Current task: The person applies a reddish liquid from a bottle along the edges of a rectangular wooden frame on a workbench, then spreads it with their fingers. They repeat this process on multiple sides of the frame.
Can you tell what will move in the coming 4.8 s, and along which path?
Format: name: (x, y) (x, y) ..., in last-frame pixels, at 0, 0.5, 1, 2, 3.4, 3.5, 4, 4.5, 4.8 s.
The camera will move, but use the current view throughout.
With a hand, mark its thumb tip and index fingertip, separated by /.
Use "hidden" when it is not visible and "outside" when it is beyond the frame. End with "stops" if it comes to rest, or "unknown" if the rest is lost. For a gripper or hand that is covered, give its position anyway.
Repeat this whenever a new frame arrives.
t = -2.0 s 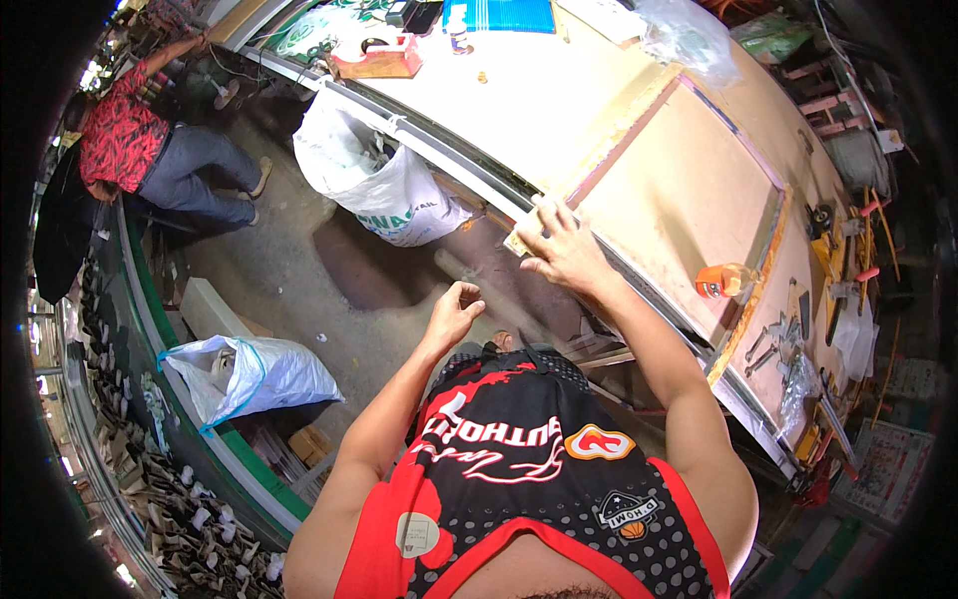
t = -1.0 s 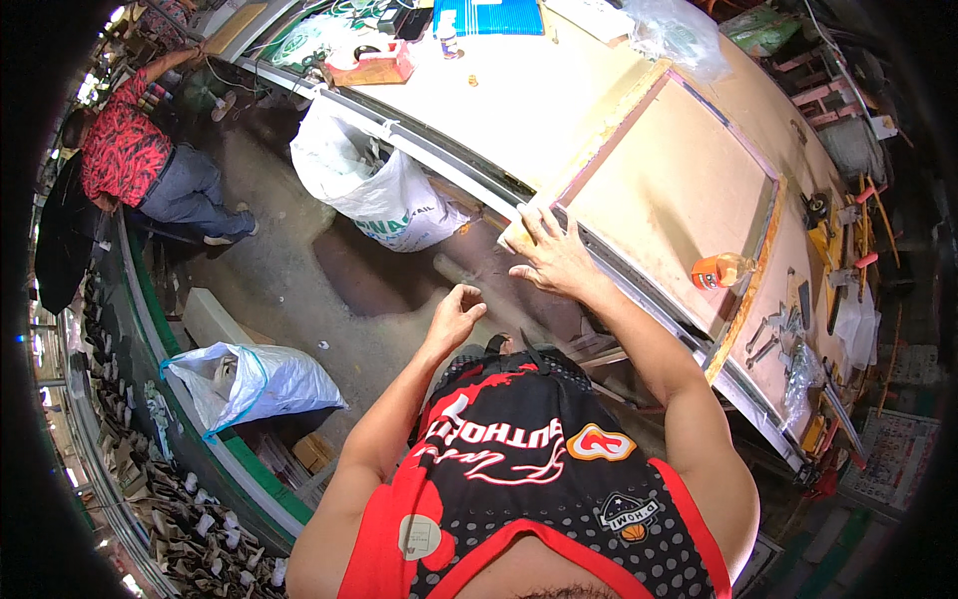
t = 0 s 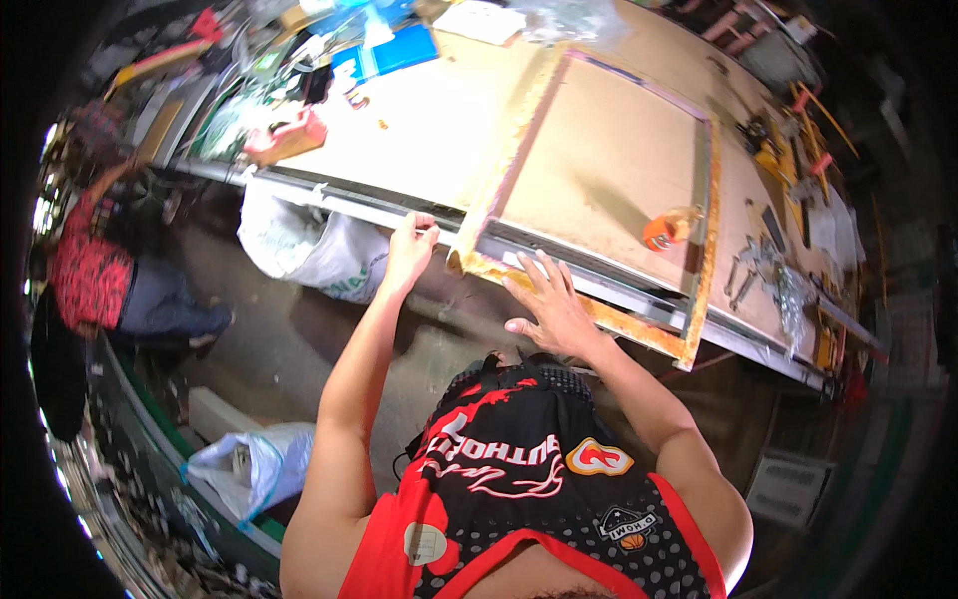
rectangular wooden frame: (602, 187) (612, 187) (646, 229) (592, 236) (557, 200) stops
orange-labeled bottle of reddish liquid: (671, 229) (671, 229) (671, 229) (671, 229) (667, 222) (654, 210) (463, 167) (393, 186) (390, 188)
left hand: (434, 230)/(431, 223) (501, 176)/(485, 156) (515, 227)/(510, 224) (579, 331)/(558, 334) (401, 260)/(401, 259) (408, 252)/(402, 247) (407, 296)/(404, 291) (393, 348)/(393, 345) (401, 349)/(400, 345)
right hand: (506, 328)/(506, 280) (585, 366)/(617, 326) (609, 433)/(648, 388) (643, 503)/(679, 462) (651, 222)/(674, 199) (639, 216)/(667, 187) (499, 178)/(473, 130) (429, 176)/(386, 153) (429, 166)/(383, 154)

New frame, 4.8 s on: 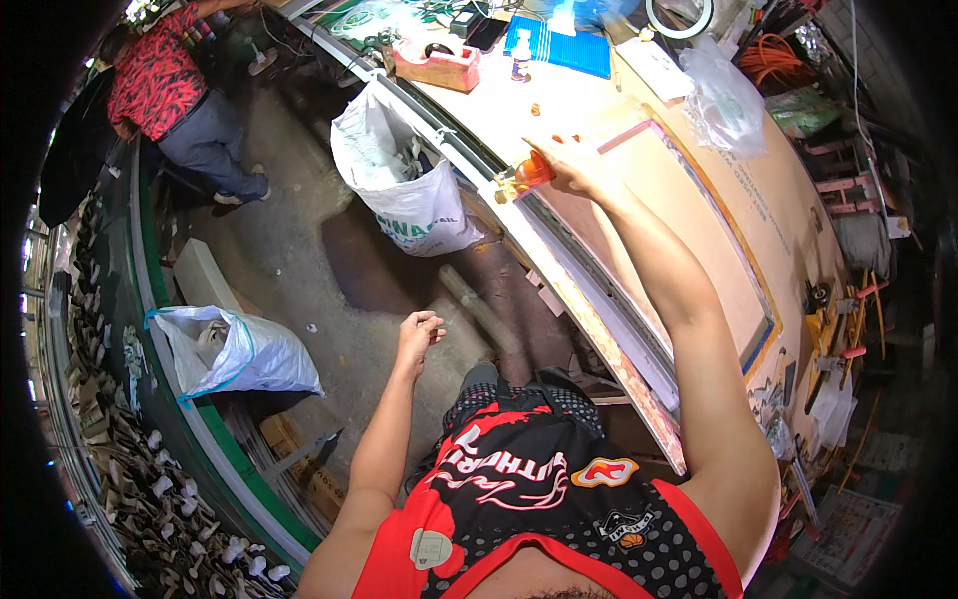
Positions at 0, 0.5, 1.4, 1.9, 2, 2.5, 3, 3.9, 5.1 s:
orange-labeled bottle of reddish liquid: (525, 175) (524, 177) (520, 178) (518, 178) (518, 178) (516, 179) (538, 197) (635, 322) (710, 462)
left hand: (435, 318)/(434, 314) (439, 315)/(439, 312) (437, 317)/(437, 314) (435, 317)/(436, 314) (435, 318)/(436, 315) (432, 318)/(434, 315) (440, 324)/(442, 321) (503, 356)/(501, 350) (585, 421)/(584, 415)
right hand: (559, 173)/(526, 137) (555, 175)/(525, 141) (547, 178)/(527, 137) (548, 179)/(526, 138) (545, 179)/(526, 137) (544, 177)/(525, 137) (565, 198)/(542, 158) (644, 306)/(627, 269) (694, 449)/(721, 419)

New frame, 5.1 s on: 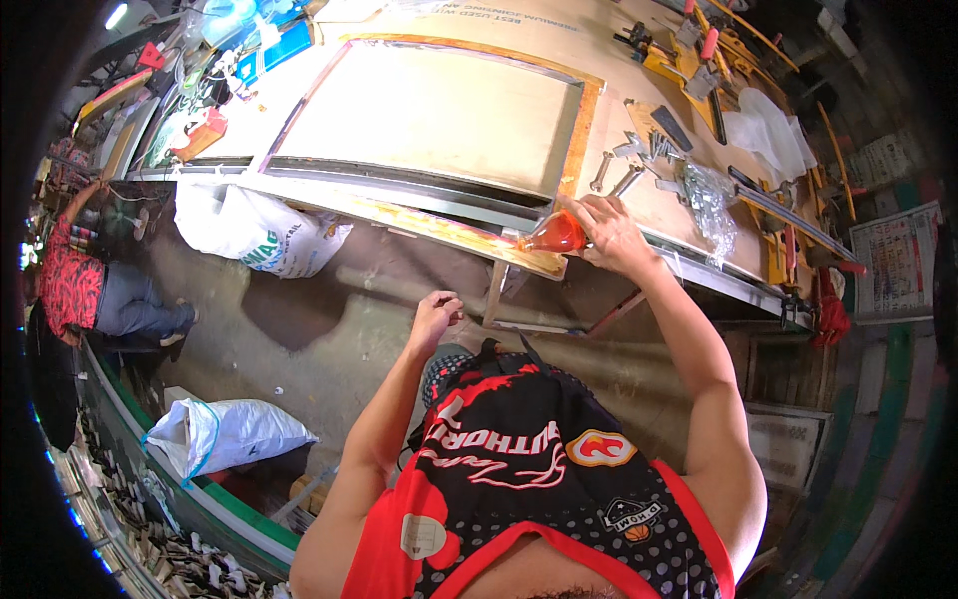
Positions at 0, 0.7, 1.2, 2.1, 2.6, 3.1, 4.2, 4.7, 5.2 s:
orange-labeled bottle of reddish liquid: (554, 234) (583, 284) (554, 310) (492, 271) (484, 147) (487, 123) stops
left hand: (456, 300)/(457, 296) (565, 333)/(559, 303) (566, 342)/(559, 306) (501, 317)/(489, 277) (490, 197)/(480, 158) (502, 154)/(475, 126) (451, 313)/(429, 290) (474, 321)/(453, 295) (482, 322)/(463, 296)
right hand: (580, 249)/(562, 193) (573, 314)/(612, 258) (559, 312)/(601, 256) (538, 303)/(547, 256) (522, 312)/(534, 263) (546, 307)/(554, 260) (548, 307)/(540, 259) (545, 305)/(533, 257) (538, 307)/(523, 260)

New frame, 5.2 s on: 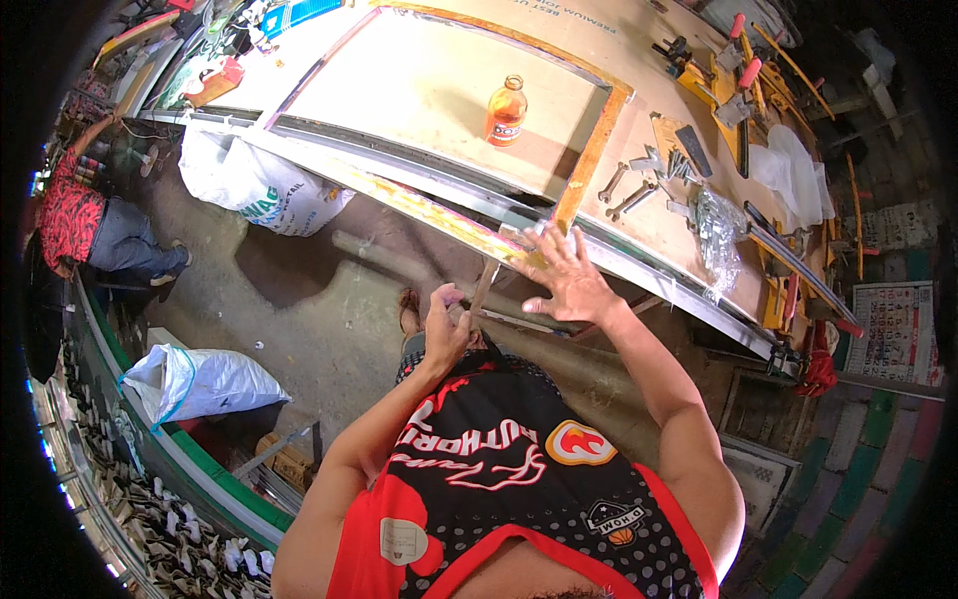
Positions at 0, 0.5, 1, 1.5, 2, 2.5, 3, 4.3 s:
left hand: (465, 314)/(450, 284) (463, 315)/(448, 287) (460, 315)/(444, 288) (454, 309)/(437, 283) (447, 305)/(430, 279) (439, 303)/(422, 277) (432, 300)/(413, 274) (413, 286)/(395, 260)
right hand: (523, 310)/(516, 259) (515, 307)/(504, 257) (505, 298)/(496, 245) (497, 288)/(489, 238) (487, 289)/(476, 243) (475, 281)/(462, 236) (466, 269)/(457, 225) (442, 256)/(432, 214)

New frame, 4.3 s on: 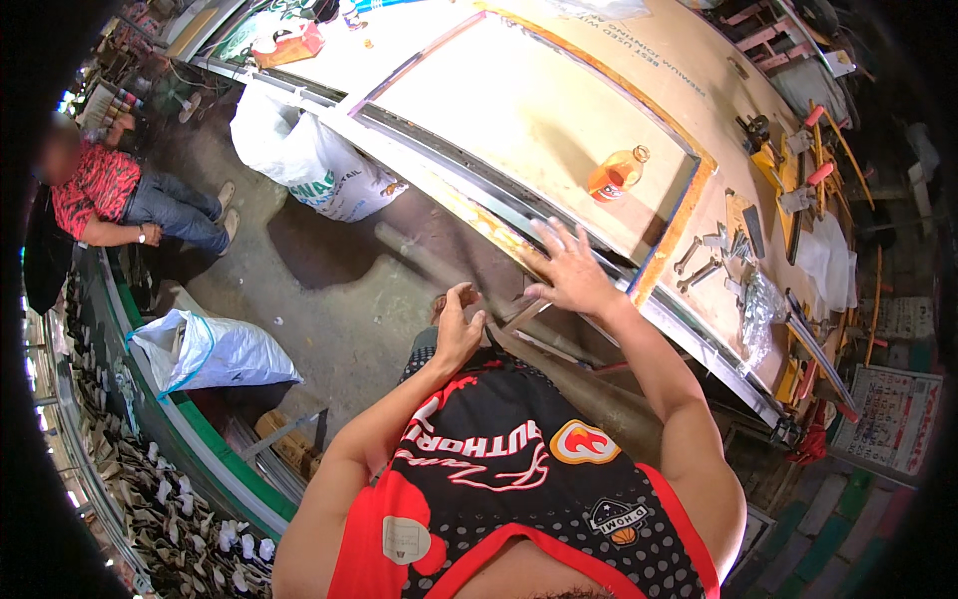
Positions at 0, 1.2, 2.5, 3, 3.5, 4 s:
left hand: (481, 313)/(467, 285) (467, 299)/(454, 272) (455, 282)/(443, 255) unknown
right hand: (525, 296)/(520, 251) (505, 276)/(503, 232) (483, 265)/(480, 223) (477, 262)/(475, 219) (467, 250)/(465, 210) (458, 244)/(457, 204)

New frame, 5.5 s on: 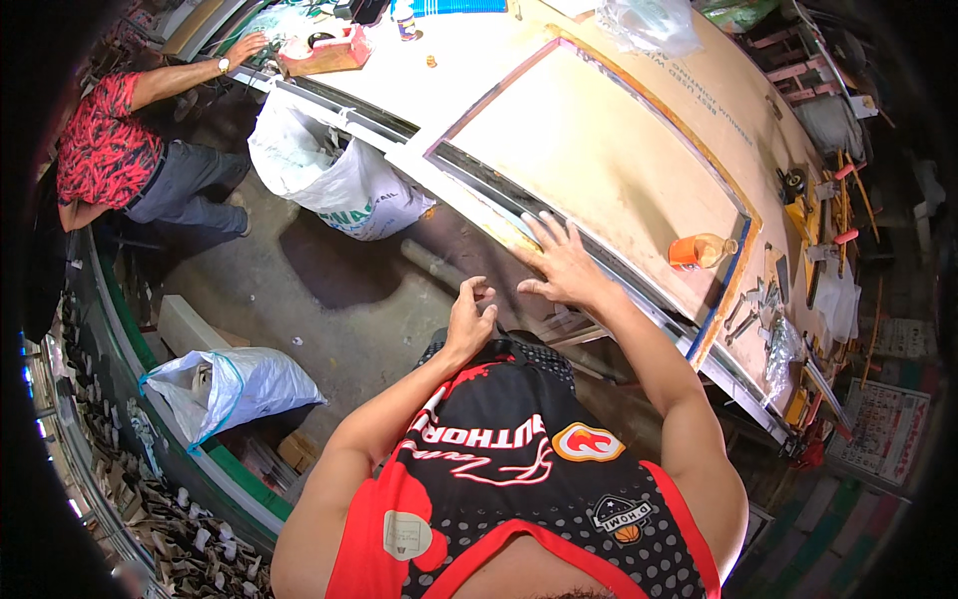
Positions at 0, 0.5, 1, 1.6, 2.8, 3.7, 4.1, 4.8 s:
left hand: (492, 307)/(481, 278) (488, 301)/(477, 272) (485, 296)/(473, 270) (488, 307)/(476, 281) (496, 301)/(484, 279) (473, 273)/(471, 250) (466, 274)/(464, 253) (455, 271)/(455, 251)
right hand: (520, 284)/(519, 239) (512, 277)/(508, 235) (501, 279)/(493, 232) (491, 274)/(483, 230) (483, 256)/(481, 216) (469, 269)/(464, 226) (470, 242)/(477, 200) (456, 246)/(459, 206)

